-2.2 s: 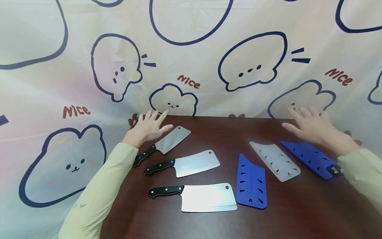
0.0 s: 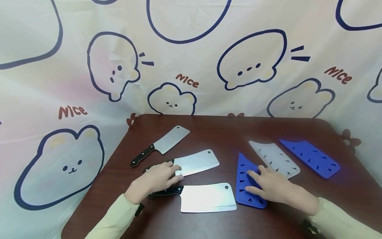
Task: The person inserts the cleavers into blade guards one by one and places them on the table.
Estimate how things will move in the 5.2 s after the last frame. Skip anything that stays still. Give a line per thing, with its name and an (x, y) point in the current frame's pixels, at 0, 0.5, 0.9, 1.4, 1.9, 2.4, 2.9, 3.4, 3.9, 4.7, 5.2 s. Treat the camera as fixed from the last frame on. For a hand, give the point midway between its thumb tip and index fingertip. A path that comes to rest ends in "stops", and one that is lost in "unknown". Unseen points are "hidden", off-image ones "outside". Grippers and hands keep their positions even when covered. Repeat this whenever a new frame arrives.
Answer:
large steel cleaver with black handle: (199, 197) (199, 197) (199, 197) (199, 189) (198, 183) (196, 173) (199, 159) (205, 141) (200, 129) (194, 125) (198, 128)
blue plastic blade guard: (249, 183) (246, 176) (244, 171) (248, 176) (248, 175) (250, 171) (255, 153) (271, 134) (281, 125) (293, 128) (294, 126)
left hand: (178, 174) (179, 190) (175, 193) (173, 189) (172, 182) (171, 173) (174, 160) (177, 147) (169, 138) (162, 137) (165, 135)
right hand: (243, 181) (236, 181) (239, 178) (244, 177) (246, 170) (247, 166) (257, 147) (276, 124) (296, 109) (315, 110) (317, 109)

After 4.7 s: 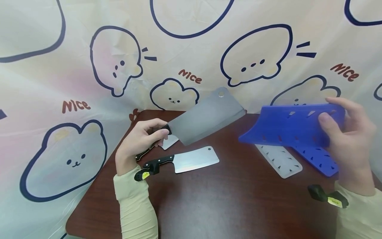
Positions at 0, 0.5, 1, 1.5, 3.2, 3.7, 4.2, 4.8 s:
large steel cleaver with black handle: (197, 121) (201, 125) (203, 123) (204, 121) (216, 154) (220, 152) (219, 143) (222, 144)
blue plastic blade guard: (297, 125) (298, 123) (293, 126) (285, 127) (300, 138) (306, 136) (307, 133) (295, 134)
left hand: (164, 133) (168, 131) (169, 129) (171, 128) (188, 149) (186, 148) (173, 136) (176, 133)
right hand: (321, 107) (322, 107) (318, 108) (311, 109) (319, 109) (330, 108) (335, 105) (321, 104)

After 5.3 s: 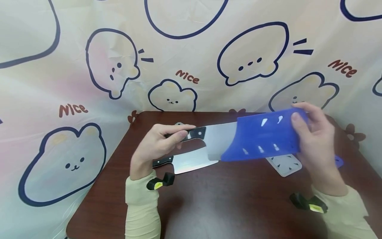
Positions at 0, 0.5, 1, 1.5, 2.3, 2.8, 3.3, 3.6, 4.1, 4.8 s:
large steel cleaver with black handle: (231, 139) (238, 140) (236, 147) (237, 169) (237, 187) stops
blue plastic blade guard: (267, 135) (258, 137) (253, 146) (253, 169) (250, 188) (249, 191) stops
translucent white blade guard: (284, 165) (284, 165) (284, 165) (284, 165) (284, 165) (284, 165) (284, 165) (284, 165) (272, 156) (271, 156)
left hand: (186, 133) (194, 132) (194, 142) (200, 167) (200, 185) (191, 175) (173, 161) (167, 158) (164, 161) (164, 161)
right hand: (291, 109) (276, 116) (265, 130) (261, 157) (256, 179) (267, 164) (277, 155) stops

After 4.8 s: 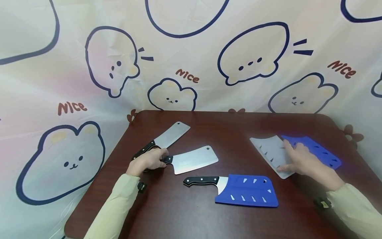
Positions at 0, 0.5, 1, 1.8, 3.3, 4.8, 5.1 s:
steel cleaver with black handle: (187, 161) (191, 159) (199, 154) (216, 142) (204, 118) (213, 120) (214, 122)
translucent white blade guard: (273, 155) (274, 151) (269, 151) (278, 136) (286, 119) (294, 118) (296, 119)
left hand: (163, 160) (167, 162) (176, 154) (186, 142) (170, 126) (182, 130) (182, 133)
right hand: (275, 156) (273, 149) (271, 146) (285, 125) (317, 99) (321, 97) (323, 97)

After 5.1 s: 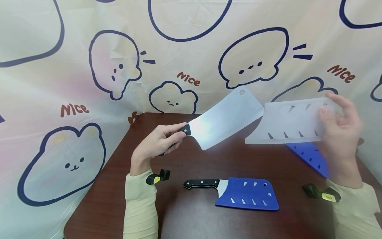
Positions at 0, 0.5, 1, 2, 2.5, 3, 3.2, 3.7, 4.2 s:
steel cleaver with black handle: (215, 125) (221, 147) (224, 149) (225, 147) (228, 147) (230, 146) (229, 146) (226, 148) (226, 151)
translucent white blade guard: (295, 121) (299, 129) (291, 132) (258, 140) (241, 145) (243, 143) (242, 144) (238, 146) (238, 150)
left hand: (183, 135) (191, 147) (193, 148) (196, 147) (202, 147) (203, 147) (200, 147) (195, 144) (196, 147)
right hand: (323, 101) (331, 100) (317, 104) (282, 114) (262, 122) (259, 122) (256, 126) (250, 133) (247, 139)

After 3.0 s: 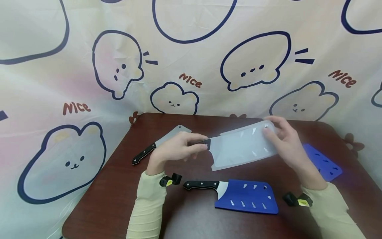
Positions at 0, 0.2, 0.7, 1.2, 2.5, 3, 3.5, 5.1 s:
steel cleaver with black handle: (232, 147) (230, 148) (227, 150) (227, 153) (226, 166) stops
translucent white blade guard: (245, 145) (243, 146) (239, 148) (239, 152) (238, 167) stops
left hand: (204, 148) (201, 148) (196, 145) (197, 148) (191, 148) (165, 150) (150, 147) (145, 151)
right hand: (260, 124) (257, 128) (252, 135) (248, 141) (259, 144) (280, 149) (294, 152) unknown

